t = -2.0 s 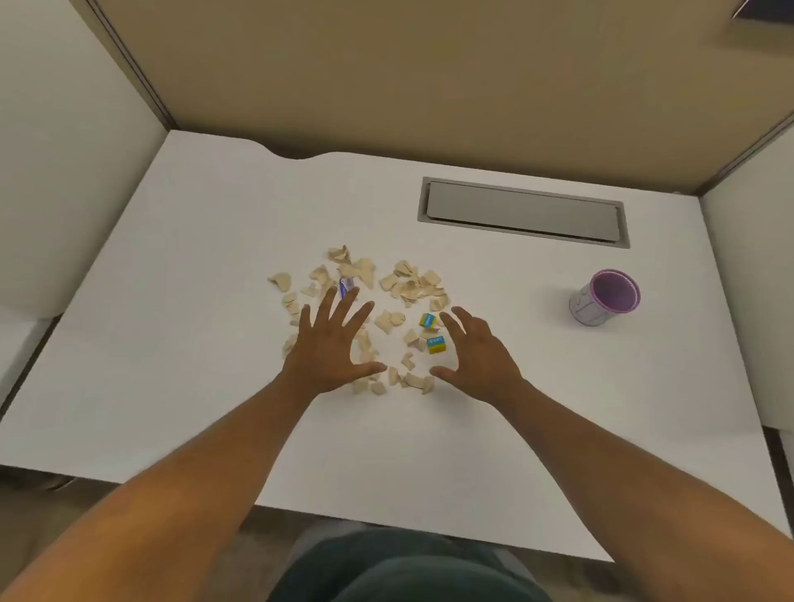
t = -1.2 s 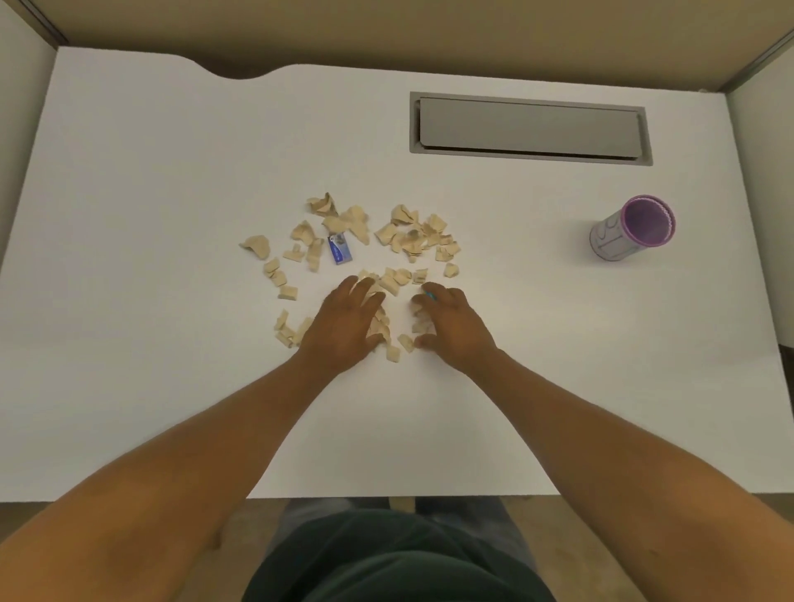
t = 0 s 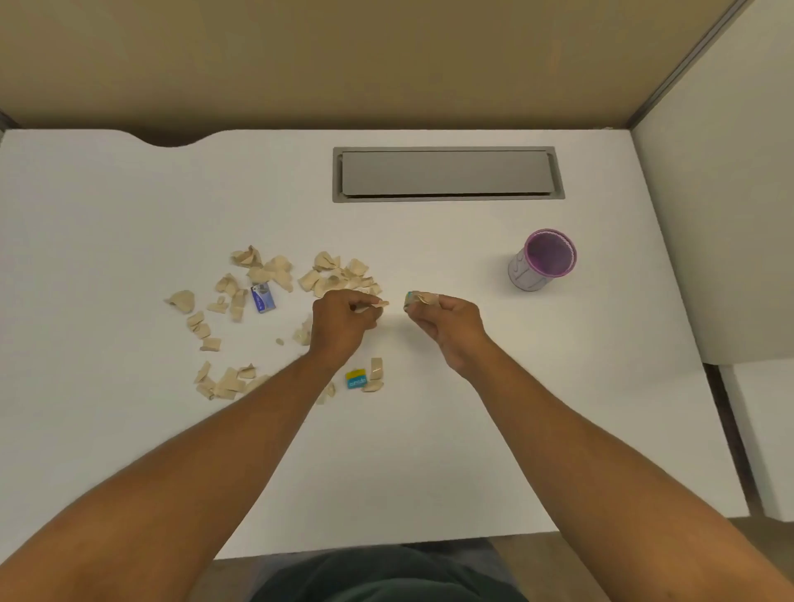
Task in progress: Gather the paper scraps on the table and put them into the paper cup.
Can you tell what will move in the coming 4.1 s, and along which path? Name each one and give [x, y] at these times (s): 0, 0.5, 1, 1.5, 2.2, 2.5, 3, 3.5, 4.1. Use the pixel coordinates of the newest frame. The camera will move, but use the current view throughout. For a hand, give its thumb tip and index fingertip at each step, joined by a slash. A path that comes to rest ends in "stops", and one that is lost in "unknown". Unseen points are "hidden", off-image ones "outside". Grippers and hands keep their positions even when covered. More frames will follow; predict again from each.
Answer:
teal and yellow wrapper: [411, 298] [486, 279] [558, 260] hidden hidden hidden hidden hidden hidden
teal and yellow wrapper: [356, 379] [356, 379] [356, 379] [356, 379] [356, 379] [319, 393] [314, 397] [313, 390] [339, 380]
bunch of beige paper scraps: [376, 304] [506, 250] [539, 242] [543, 261] stops
bunch of beige paper scraps: [427, 298] [555, 248] [564, 256] hidden hidden hidden hidden hidden hidden
bunch of beige paper scraps: hidden hidden hidden hidden [320, 392] [320, 392] [316, 387] [303, 380] [319, 370]
left hand: [377, 312]/[377, 303] [509, 262]/[510, 254] [548, 248]/[541, 244] [538, 233]/[540, 221] [328, 382]/[306, 359] [326, 439]/[306, 374] [304, 405]/[313, 389] [313, 406]/[310, 373] [310, 381]/[313, 375]
right hand: [411, 310]/[411, 302] [555, 252]/[556, 246] [580, 252]/[581, 235] [595, 240]/[587, 235] [378, 400]/[382, 349] [344, 404]/[331, 361] [360, 385]/[346, 377] [347, 401]/[337, 383] [357, 373]/[360, 356]

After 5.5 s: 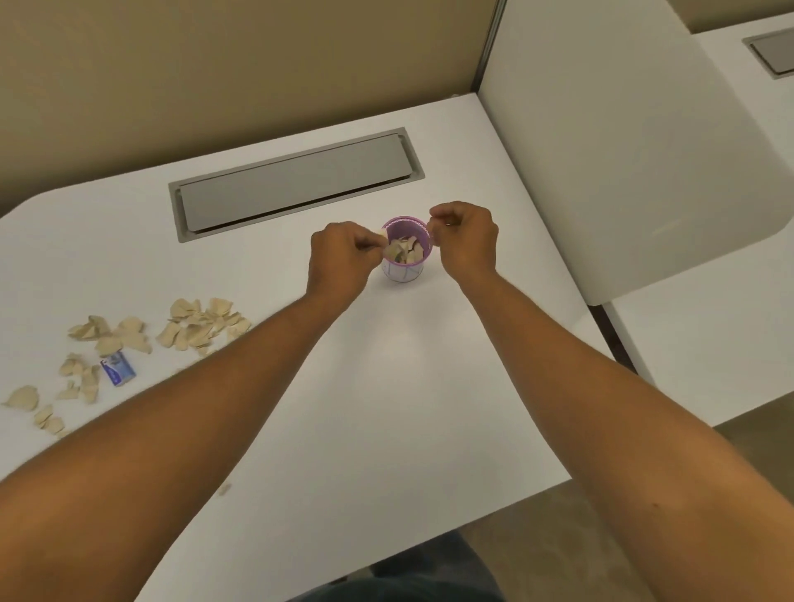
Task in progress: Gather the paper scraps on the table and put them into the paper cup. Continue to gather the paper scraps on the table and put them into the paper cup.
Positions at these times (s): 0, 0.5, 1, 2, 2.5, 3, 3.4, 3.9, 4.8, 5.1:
bunch of beige paper scraps: [391, 249] [409, 247] [409, 247] hidden hidden hidden hidden hidden hidden hidden
bunch of beige paper scraps: [202, 324] [202, 324] [202, 324] [191, 355] [203, 355] [321, 285] [407, 235] [402, 245] stops
bunch of beige paper scraps: [72, 379] [72, 379] [72, 379] [119, 393] [140, 406] [232, 312] [348, 254] [389, 232] hidden hidden
left hand: [378, 251]/[382, 244] [396, 227]/[407, 219] [263, 323]/[264, 312] [115, 417]/[116, 403] [121, 412]/[123, 407] [216, 327]/[208, 319] [333, 263]/[331, 256] [383, 232]/[382, 229] [223, 339]/[229, 327] [135, 397]/[98, 372]
right hand: [442, 226]/[433, 217] [455, 246]/[450, 239] [351, 308]/[342, 303] [201, 383]/[191, 367] [206, 363]/[193, 380] [309, 293]/[313, 280] [406, 237]/[398, 232] [433, 219]/[429, 217] [322, 330]/[323, 312] [261, 362]/[270, 321]

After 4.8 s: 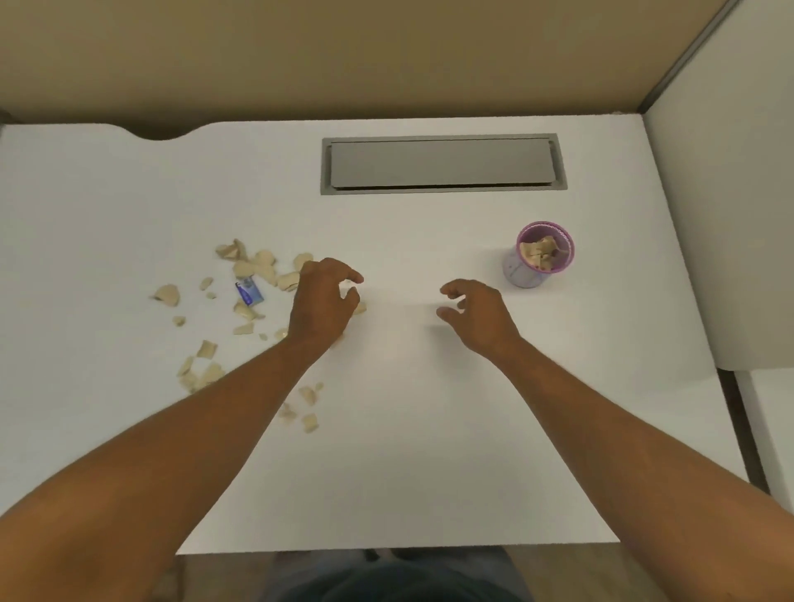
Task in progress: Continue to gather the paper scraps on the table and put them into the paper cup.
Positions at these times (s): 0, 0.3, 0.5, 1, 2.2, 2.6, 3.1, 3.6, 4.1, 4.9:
bunch of beige paper scraps: hidden [324, 331] [324, 331] [324, 331] [316, 348] [324, 327] [423, 280] [530, 244] [524, 249] hidden
bunch of beige paper scraps: [200, 369] [203, 370] [206, 371] [212, 374] [270, 334] [270, 334] [354, 282] [446, 261] [473, 252] [547, 248]
left hand: [351, 292]/[359, 283] [258, 322]/[233, 290] [254, 343]/[231, 316] [246, 393]/[195, 351] [258, 346]/[265, 338] [258, 343]/[263, 336] [345, 297]/[353, 292] [441, 275]/[447, 275] [467, 268]/[475, 265] [550, 234]/[548, 235]
right hand: [441, 311]/[444, 294] [372, 323]/[387, 288] [334, 331]/[347, 299] [303, 403]/[334, 332] [307, 347]/[303, 348] [298, 332]/[302, 335] [415, 291]/[409, 289] [550, 246]/[544, 243] [549, 248]/[545, 234] [608, 280]/[601, 272]

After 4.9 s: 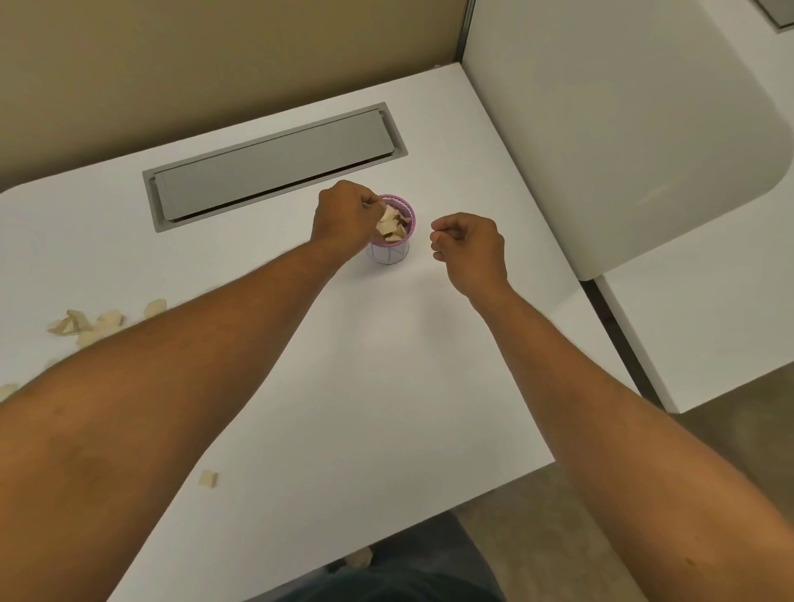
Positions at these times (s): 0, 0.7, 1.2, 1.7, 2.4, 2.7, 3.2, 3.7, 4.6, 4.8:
blue and white wrapper: [103, 362] [103, 362] [103, 362] [103, 362] [107, 364] [120, 378] [99, 344] [150, 342] [380, 223] [383, 226]
left hand: [378, 208]/[380, 208] [184, 339]/[187, 329] [108, 410]/[60, 379] [101, 386]/[23, 347] [130, 377]/[107, 348] [118, 383]/[111, 369] [92, 341]/[92, 332] [130, 342]/[159, 339] [227, 342]/[225, 342] [216, 346]/[215, 345]
right hand: [442, 235]/[436, 230] [284, 314]/[273, 314] [179, 351]/[181, 315] [130, 393]/[122, 347] [145, 390]/[135, 355] [178, 370]/[170, 336] [153, 366]/[141, 327] [159, 331]/[149, 333] [381, 223]/[387, 218] [390, 208]/[395, 213]

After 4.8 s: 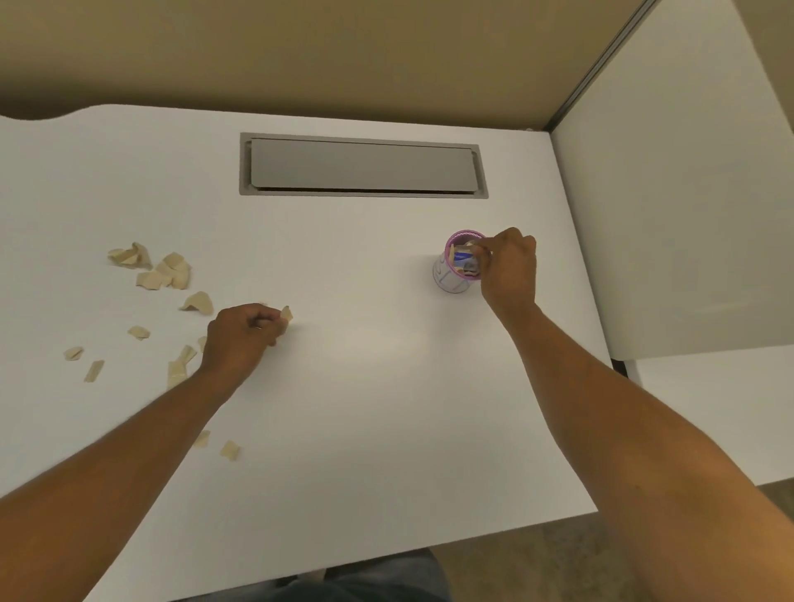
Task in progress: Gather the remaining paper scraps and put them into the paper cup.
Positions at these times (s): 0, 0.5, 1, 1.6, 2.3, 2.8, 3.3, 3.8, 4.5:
bunch of beige paper scraps: hidden [256, 333] [256, 333] [257, 355] [283, 322] [440, 266] [450, 252] [457, 256] [471, 254]
bunch of beige paper scraps: hidden hidden [172, 373] [175, 365] [212, 356] [378, 286] [453, 255] [447, 253] hidden
left hand: [283, 323]/[283, 322] [195, 361]/[191, 355] [153, 398]/[90, 349] [196, 395]/[193, 366] [210, 346]/[212, 338] [375, 276]/[378, 268] [449, 245]/[454, 236] [445, 244]/[448, 237] [474, 257]/[456, 252]
right hand: [483, 246]/[482, 251] [293, 342]/[308, 308] [205, 361]/[236, 295] [236, 366]/[214, 352] [260, 333]/[257, 328] [447, 272]/[449, 262] [454, 261]/[465, 260] [481, 267]/[468, 248] [495, 270]/[488, 263]

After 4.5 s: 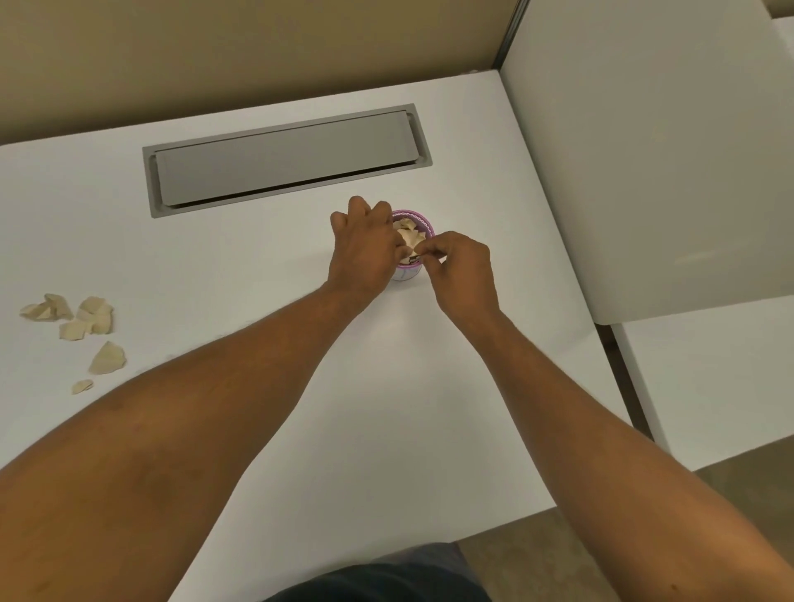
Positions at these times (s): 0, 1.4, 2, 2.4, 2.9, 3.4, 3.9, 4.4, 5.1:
bunch of beige paper scraps: [71, 315] [99, 331] [91, 376] [68, 385] [76, 392] [100, 355] [327, 260] [407, 237] [388, 247]
bunch of beige paper scraps: [164, 490] [164, 490] [174, 485] [182, 482] [178, 456] [207, 406] [385, 239] [419, 235] [395, 239]
left hand: [408, 242]/[391, 239] [99, 346]/[89, 326] [87, 386]/[88, 360] [69, 391]/[73, 372] [73, 396]/[82, 378] [100, 358]/[99, 336] [335, 262]/[326, 247] [385, 214]/[401, 221] [337, 243]/[357, 230]
right hand: [431, 255]/[422, 248] [213, 421]/[204, 396] [159, 503]/[133, 481] [184, 515]/[151, 460] [196, 467]/[198, 476] [209, 403]/[209, 396] [394, 244]/[388, 238] [419, 242]/[412, 225] [408, 242]/[405, 234]

